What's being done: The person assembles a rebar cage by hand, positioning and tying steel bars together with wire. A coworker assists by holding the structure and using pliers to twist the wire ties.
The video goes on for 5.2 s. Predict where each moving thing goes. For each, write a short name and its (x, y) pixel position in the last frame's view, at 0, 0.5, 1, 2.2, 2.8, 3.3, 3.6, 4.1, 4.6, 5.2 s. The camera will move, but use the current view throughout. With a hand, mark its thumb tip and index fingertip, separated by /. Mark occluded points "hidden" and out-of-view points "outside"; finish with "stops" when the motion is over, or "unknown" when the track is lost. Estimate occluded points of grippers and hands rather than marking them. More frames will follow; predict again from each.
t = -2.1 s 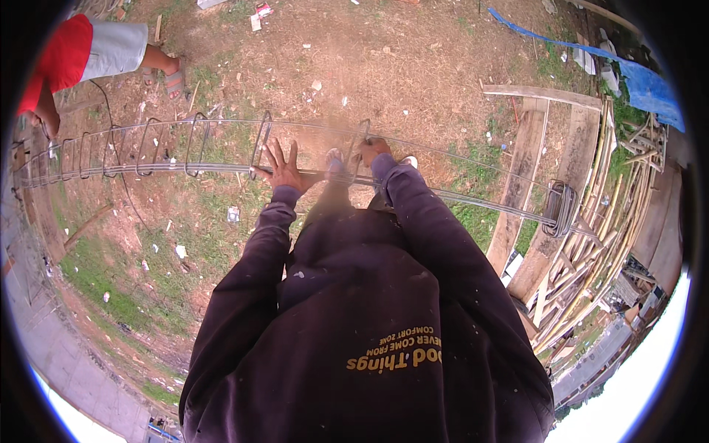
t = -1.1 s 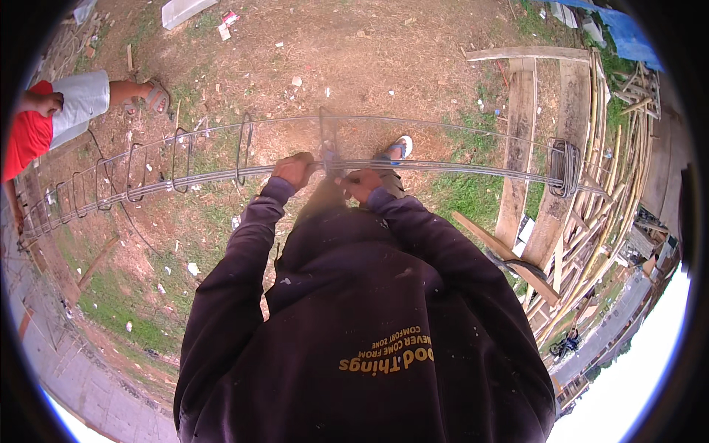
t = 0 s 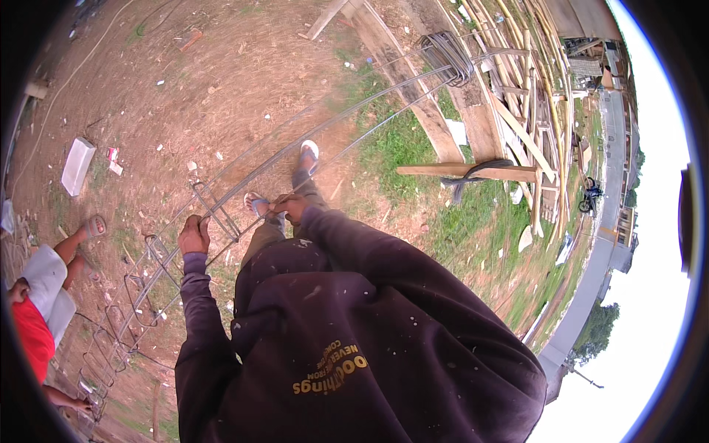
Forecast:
long steel rebar cage bars: (227, 205) (252, 201) (323, 146) (361, 111) (339, 123) (334, 126) (292, 162) (282, 161) (288, 169) (317, 141)
left hand: (207, 220)/(201, 222) (219, 231)/(210, 233) (253, 195)/(239, 191) (337, 124)/(324, 130) (394, 70)/(385, 68) (413, 67)/(407, 70) (409, 68)/(402, 74) (407, 65)/(402, 67) (402, 70)/(399, 68) (378, 77)/(367, 71)
right hand: (270, 206)/(271, 209) (342, 151)/(343, 157) (469, 61)/(470, 69) (465, 42)/(470, 56) (435, 77)/(438, 77) (445, 89)/(449, 91) (437, 92)/(444, 88) (442, 91)/(443, 88) (439, 93)/(441, 85) (434, 94)/(433, 89)

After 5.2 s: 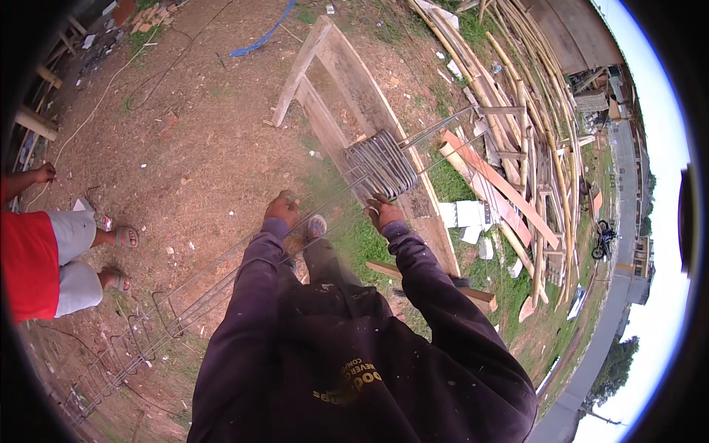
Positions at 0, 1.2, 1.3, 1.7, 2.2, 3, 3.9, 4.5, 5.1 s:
long steel rebar cage bars: (227, 282) (271, 247) (276, 243) (345, 190) (269, 250) (176, 276) stops
left hand: (299, 201)/(291, 192) (347, 175)/(338, 150) (346, 176)/(335, 157) (343, 166)/(334, 163) (340, 172)/(335, 168) (356, 233)/(356, 225) (252, 407)/(248, 397) (214, 414)/(216, 409) (177, 381)/(173, 373)
right hand: (368, 212)/(370, 203) (372, 216)/(369, 205) (391, 198)/(391, 189) (424, 174)/(424, 176) (428, 182)/(425, 179) (374, 240)/(374, 240) (265, 396)/(270, 398) (215, 403)/(224, 403) (197, 369)/(200, 370)

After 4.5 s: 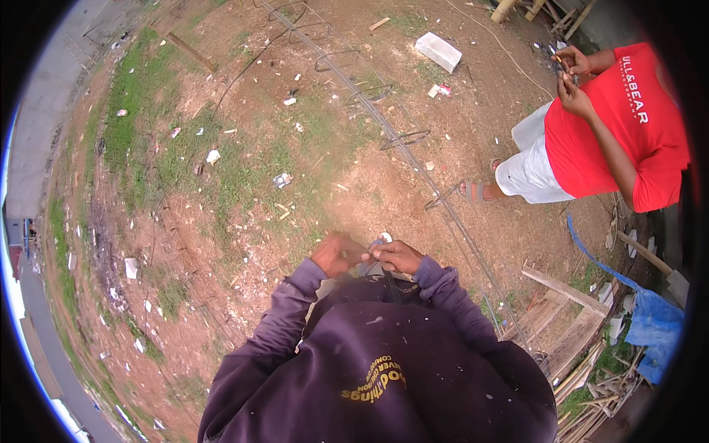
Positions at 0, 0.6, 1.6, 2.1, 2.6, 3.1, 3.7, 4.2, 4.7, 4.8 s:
rectangular steel stirrup: (445, 195) (445, 195) (444, 199) (446, 200) (450, 192) (449, 190) (457, 187) stops
left hand: (366, 256)/(366, 256) (418, 213)/(424, 208) (435, 212)/(421, 199) (431, 214)/(422, 206) (424, 220)/(425, 208) (426, 205)/(430, 159) (422, 203)/(426, 180) (422, 200)/(420, 196) (424, 199)/(424, 198) (428, 199)/(427, 198)
right hand: (374, 255)/(369, 265) (414, 236)/(405, 236) (388, 229)/(388, 234) (409, 219)/(404, 221) (414, 224)/(421, 226) (416, 221)/(419, 219) (419, 224)/(422, 224) (421, 216)/(425, 217) (427, 210)/(426, 217) (427, 207)/(426, 215)

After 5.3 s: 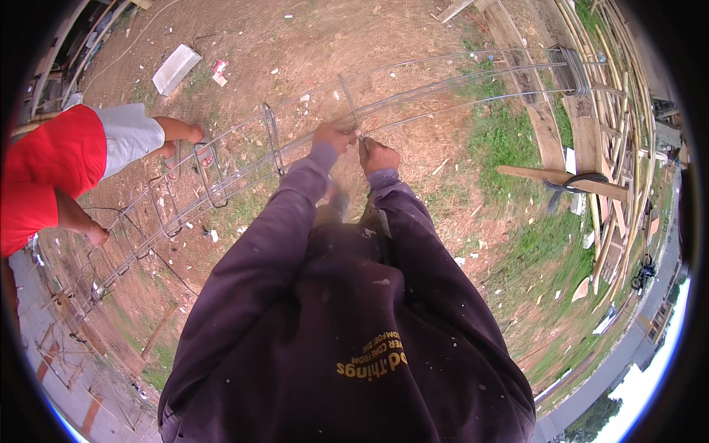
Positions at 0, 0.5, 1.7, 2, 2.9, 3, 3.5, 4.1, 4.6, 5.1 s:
long steel rebar cage bars: (310, 136) (310, 136) (326, 131) (317, 129) (314, 136) stops
left hand: (361, 132)/(356, 135) (361, 135)/(355, 132) (367, 141)/(355, 139) (365, 139)/(354, 137) (368, 149)/(360, 148) (365, 149)/(361, 148) (370, 150)/(366, 152) (370, 152)/(363, 155) (365, 145)/(359, 146) (350, 149)/(339, 140)
right hand: (361, 145)/(366, 143) (363, 146)/(368, 146) (373, 123)/(376, 112) (390, 159)/(378, 135) (377, 168)/(373, 162) (376, 171)/(373, 164) (362, 182)/(361, 172) (368, 166)/(370, 169) (368, 166)/(365, 173) (421, 182)/(407, 156)

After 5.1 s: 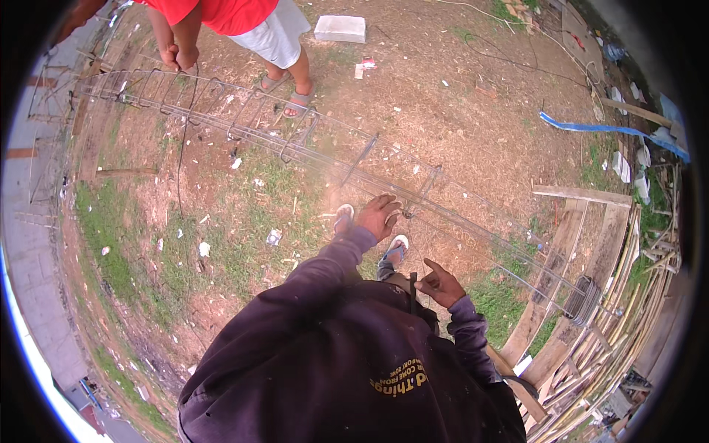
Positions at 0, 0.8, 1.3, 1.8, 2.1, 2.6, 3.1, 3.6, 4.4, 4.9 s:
yellow-handled pliers: hidden hidden (136, 102) (136, 102) (136, 102) (137, 97) (93, 104) (134, 205) (236, 284) (350, 243)
left hand: (396, 219)/(396, 206) (316, 335)/(315, 332) (248, 300)/(252, 300) (193, 258)/(201, 260) (191, 244)/(198, 246) (127, 234)/(132, 235) (141, 221)/(144, 224) (146, 188)/(149, 190) (246, 179)/(251, 176) (336, 177)/(340, 173)
right hand: (418, 285)/(426, 260) (272, 247)/(273, 234) (237, 218)/(246, 210) (177, 178)/(183, 173) (157, 177)/(161, 175) (134, 91)/(141, 88) (93, 107)/(96, 103) (134, 189)/(134, 190) (229, 286)/(255, 283) (336, 257)/(357, 236)

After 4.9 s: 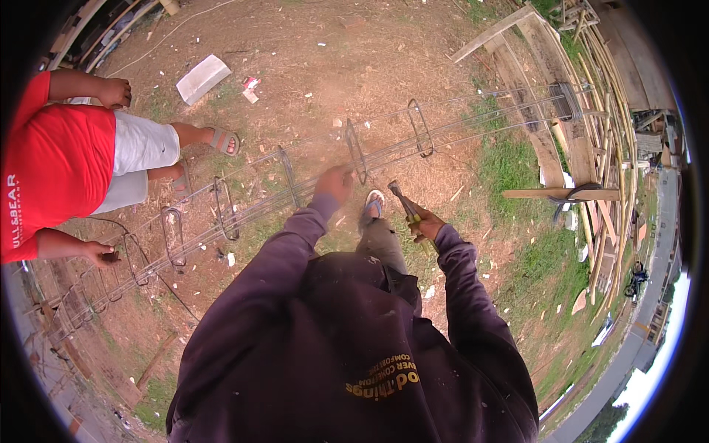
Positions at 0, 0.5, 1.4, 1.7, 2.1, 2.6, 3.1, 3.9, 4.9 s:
yellow-handled pliers: (410, 212) (389, 182) (390, 189) (390, 184) (391, 176) (398, 145) (396, 167) (378, 172) (395, 198)
left hand: (352, 175)/(349, 170) (361, 171)/(357, 171) (365, 169)/(359, 175) (369, 171)/(362, 165) (370, 164)/(362, 166) (370, 169)/(360, 165) (391, 157)/(382, 156) (358, 168)/(355, 178) (364, 169)/(359, 178)
right hand: (412, 231)/(406, 202) (400, 199)/(388, 178) (394, 201)/(394, 194) (381, 179)/(384, 173) (396, 179)/(399, 180) (392, 147)/(401, 149) (411, 177)/(404, 161) (396, 175)/(393, 161) (395, 190)/(398, 209)

